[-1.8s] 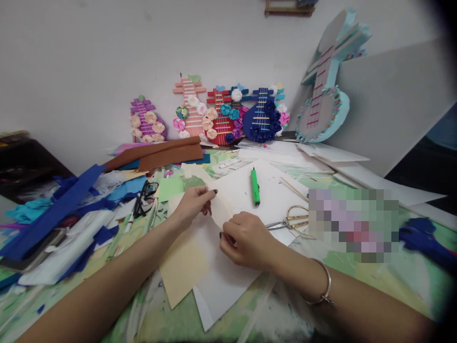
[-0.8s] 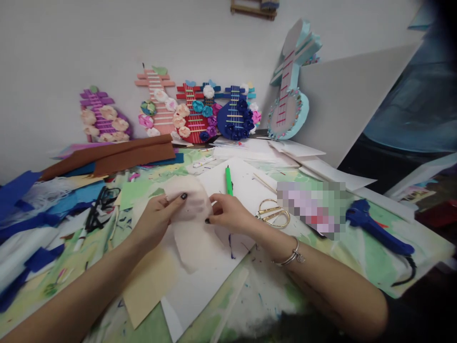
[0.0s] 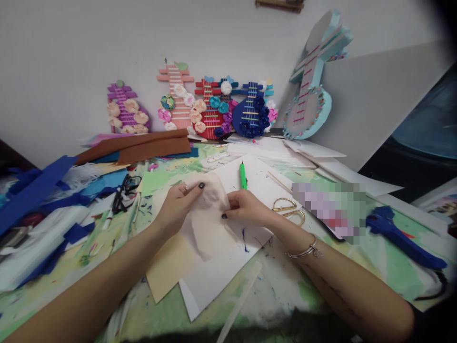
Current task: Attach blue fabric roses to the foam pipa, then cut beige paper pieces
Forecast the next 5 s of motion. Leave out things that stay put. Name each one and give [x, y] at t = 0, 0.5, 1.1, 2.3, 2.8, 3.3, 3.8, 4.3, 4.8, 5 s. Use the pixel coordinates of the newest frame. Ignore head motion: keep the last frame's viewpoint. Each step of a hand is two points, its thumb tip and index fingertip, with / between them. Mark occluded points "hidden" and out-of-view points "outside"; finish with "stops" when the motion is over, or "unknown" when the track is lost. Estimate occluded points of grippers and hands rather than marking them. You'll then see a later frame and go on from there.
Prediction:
thin beige sheet: [210, 217] [208, 218] [208, 220] [209, 214] [202, 209] [208, 223] [207, 221] [217, 206] [200, 199] [195, 195]
gold-handled scissors: [286, 212] [286, 212] [286, 212] [286, 212] [286, 212] [286, 212] [286, 212] [286, 212] [277, 221] [282, 225]
left hand: [210, 187]/[210, 191] [208, 186]/[209, 190] [208, 188]/[208, 194] [208, 189]/[207, 195] [191, 176]/[192, 177] [199, 192]/[200, 185] [204, 198]/[207, 187] [222, 217]/[223, 203] [205, 205]/[209, 186] [201, 203]/[205, 184]
right hand: [222, 215]/[220, 213] [238, 239]/[245, 245] [236, 238]/[244, 244] [232, 235]/[247, 231] [218, 207]/[220, 208] [218, 196]/[219, 208] [222, 192]/[221, 202] [245, 178]/[236, 186] [293, 223]/[284, 223] [297, 233]/[291, 230]

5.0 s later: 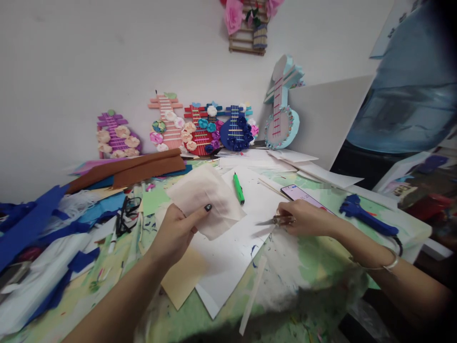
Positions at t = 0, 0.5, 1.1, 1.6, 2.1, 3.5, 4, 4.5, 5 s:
thin beige sheet: [206, 200] [203, 197] [212, 205] [215, 209] stops
gold-handled scissors: [278, 220] [274, 246] [270, 254] [268, 252] [268, 252] [264, 252] [264, 253] stops
left hand: [213, 205]/[212, 191] [209, 205]/[207, 200] [217, 213]/[217, 204] [220, 216]/[221, 193] [222, 216]/[222, 195] [222, 217]/[222, 195] [222, 217]/[222, 195] [222, 217]/[222, 196] [218, 209]/[218, 190]
right hand: [290, 225]/[285, 223] [270, 245]/[258, 253] [259, 256]/[249, 263] [257, 254]/[250, 262] [254, 253]/[250, 262] [247, 253]/[254, 265] [246, 258]/[253, 265] [245, 257]/[252, 265] [243, 262]/[253, 268]

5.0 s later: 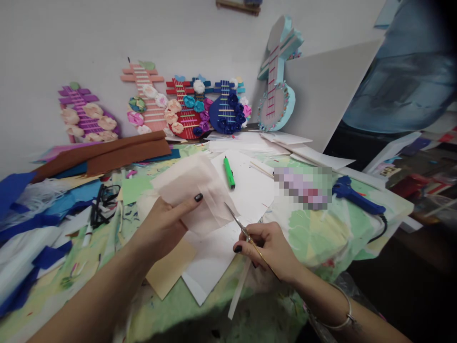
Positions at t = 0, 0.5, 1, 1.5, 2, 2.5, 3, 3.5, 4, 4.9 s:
thin beige sheet: [199, 194] [202, 197] [209, 201] [209, 203] [208, 204] [204, 208] stops
left hand: [202, 194]/[202, 173] [201, 193]/[203, 177] [208, 200]/[212, 186] [209, 199]/[213, 185] [208, 200]/[212, 184] [201, 194]/[205, 179] [202, 194]/[204, 181] [202, 193]/[203, 180] [198, 190]/[198, 177] [198, 190]/[198, 177]

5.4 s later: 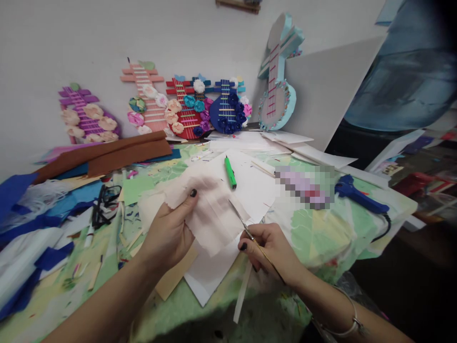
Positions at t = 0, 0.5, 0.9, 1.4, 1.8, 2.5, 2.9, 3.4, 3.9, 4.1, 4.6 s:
thin beige sheet: [208, 209] [208, 209] [209, 210] [212, 213] [214, 216] [215, 216] [214, 216] [219, 219] stops
left hand: [199, 191]/[199, 176] [201, 191]/[200, 176] [200, 191]/[201, 177] [208, 196]/[207, 182] [213, 198]/[211, 185] [213, 198]/[212, 185] [213, 198]/[212, 185] [216, 204]/[213, 188] [222, 208]/[219, 191] stops
right hand: [234, 243]/[249, 257] [232, 247]/[246, 257] [235, 246]/[251, 259] [242, 245]/[249, 257] [241, 241]/[256, 258] [236, 241]/[255, 257] [235, 241]/[255, 258] [244, 235]/[257, 259] [243, 231]/[259, 252] [240, 233]/[257, 253] [236, 238]/[255, 255]

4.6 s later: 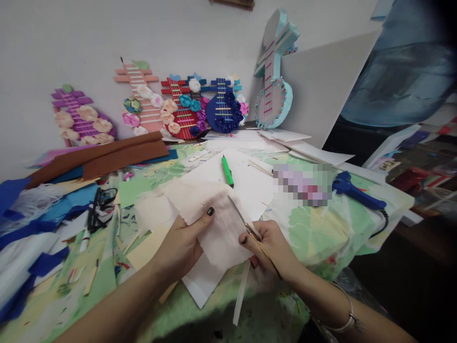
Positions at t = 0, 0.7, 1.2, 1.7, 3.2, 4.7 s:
thin beige sheet: [216, 223] [218, 227] [218, 227] [218, 227] [173, 185] [146, 235]
gold-handled scissors: [254, 236] [255, 237] [254, 237] [254, 237] [272, 224] [217, 207]
left hand: [217, 209]/[214, 190] [220, 211]/[219, 194] [220, 212]/[218, 194] [222, 212]/[225, 196] [178, 177]/[175, 163] [163, 206]/[162, 187]
right hand: [232, 238]/[253, 255] [233, 237]/[257, 251] [233, 239]/[256, 250] [233, 239]/[256, 250] [253, 235]/[238, 228] [199, 225]/[215, 226]

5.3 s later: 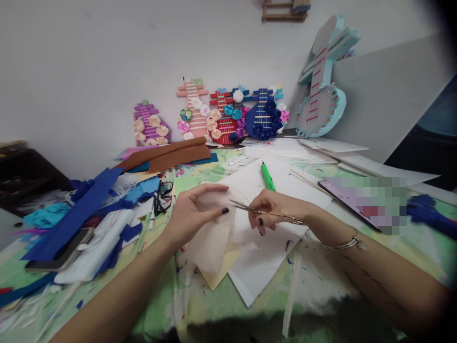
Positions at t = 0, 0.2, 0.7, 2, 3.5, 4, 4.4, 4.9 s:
thin beige sheet: [213, 231] [216, 234] [216, 235] [216, 236] [222, 243] [227, 235] [231, 246] [229, 251]
left hand: [228, 207]/[227, 191] [231, 210]/[231, 193] [231, 211]/[232, 194] [230, 213]/[231, 195] [234, 216]/[237, 198] [230, 213]/[232, 199] [234, 218]/[236, 205] [235, 222]/[239, 206]
right hand: [254, 227]/[255, 230] [252, 227]/[254, 231] [251, 227]/[256, 230] [251, 226]/[257, 228] [252, 230]/[256, 229] [250, 228]/[259, 229] [251, 232]/[265, 231] [252, 235]/[265, 232]

